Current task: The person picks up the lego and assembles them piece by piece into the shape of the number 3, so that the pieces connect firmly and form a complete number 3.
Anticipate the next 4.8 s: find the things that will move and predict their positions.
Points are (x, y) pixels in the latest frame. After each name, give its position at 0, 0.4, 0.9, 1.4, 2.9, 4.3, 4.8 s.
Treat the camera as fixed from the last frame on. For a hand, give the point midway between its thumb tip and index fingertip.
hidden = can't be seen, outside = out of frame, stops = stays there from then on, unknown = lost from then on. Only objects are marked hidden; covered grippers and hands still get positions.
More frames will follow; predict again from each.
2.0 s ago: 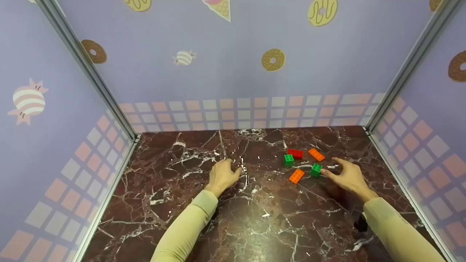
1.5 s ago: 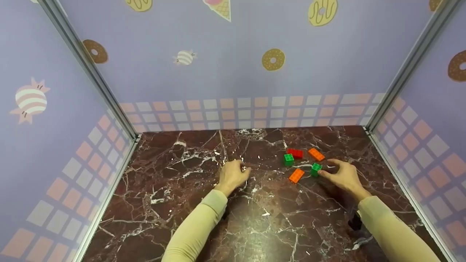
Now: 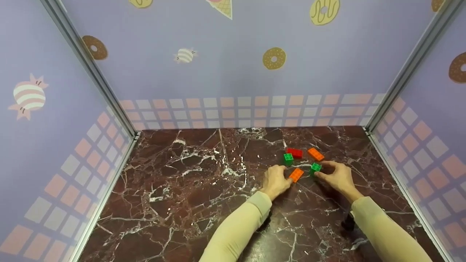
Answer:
orange rectangular lego brick: (296, 175) (296, 174) (296, 174) (295, 175) (272, 176) hidden (271, 179)
green square lego brick: (315, 169) (316, 169) (316, 168) (315, 169) (284, 170) (274, 171) (275, 172)
left hand: (286, 171) (291, 174) (292, 176) (288, 175) (267, 172) (271, 168) (271, 167)
right hand: (315, 165) (314, 165) (313, 165) (313, 164) (281, 167) (272, 168) (273, 169)

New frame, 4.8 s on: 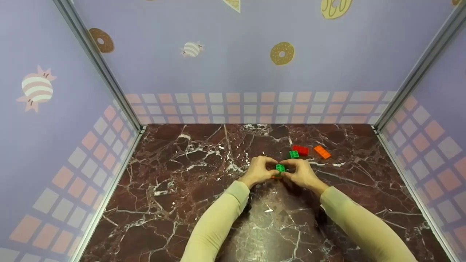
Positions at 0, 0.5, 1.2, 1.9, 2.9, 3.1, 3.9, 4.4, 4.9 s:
right hand: (278, 166) (276, 166) (276, 167) (276, 167) (288, 158) (294, 153) (301, 149) stops

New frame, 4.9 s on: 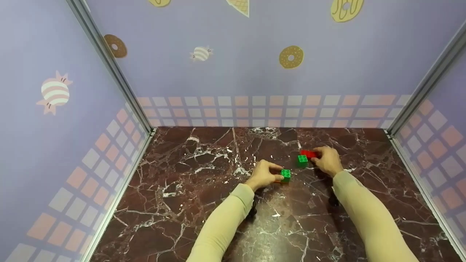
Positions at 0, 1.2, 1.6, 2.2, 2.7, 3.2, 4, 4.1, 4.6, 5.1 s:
red rectangular lego brick: (309, 154) (309, 151) (309, 149) (303, 148) (296, 152) (288, 158) (283, 166) (282, 166) (282, 170) (283, 170)
left hand: (281, 170) (280, 170) (281, 168) (277, 160) (278, 157) (278, 156) (275, 161) (275, 162) (275, 165) (276, 166)
right hand: (309, 151) (311, 148) (311, 146) (304, 146) (297, 150) (288, 156) (285, 162) (285, 163) (285, 167) (285, 168)

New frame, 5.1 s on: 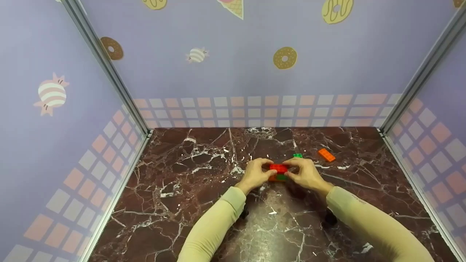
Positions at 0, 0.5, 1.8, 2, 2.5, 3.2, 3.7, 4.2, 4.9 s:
right hand: (281, 166) (281, 166) (280, 167) (280, 166) (283, 161) (294, 153) stops

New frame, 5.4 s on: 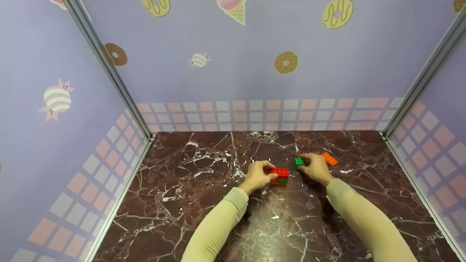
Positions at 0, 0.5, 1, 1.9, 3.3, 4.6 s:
green square lego brick: (299, 162) (298, 160) (297, 158) (290, 156) (285, 165) (286, 166)
left hand: (273, 169) (274, 168) (274, 169) (274, 169) (274, 169) (281, 161)
right hand: (296, 158) (294, 157) (293, 155) (286, 154) (281, 163) (282, 163)

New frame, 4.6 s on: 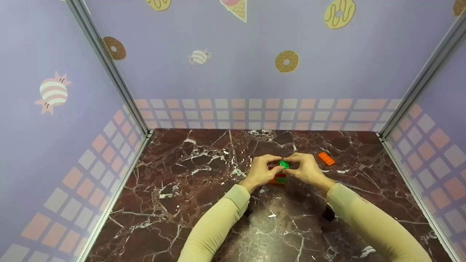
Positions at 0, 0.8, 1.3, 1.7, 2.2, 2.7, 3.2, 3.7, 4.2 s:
right hand: (280, 162) (281, 162) (281, 163) (281, 163) (282, 162) (292, 155) (306, 152) (316, 152) (323, 154)

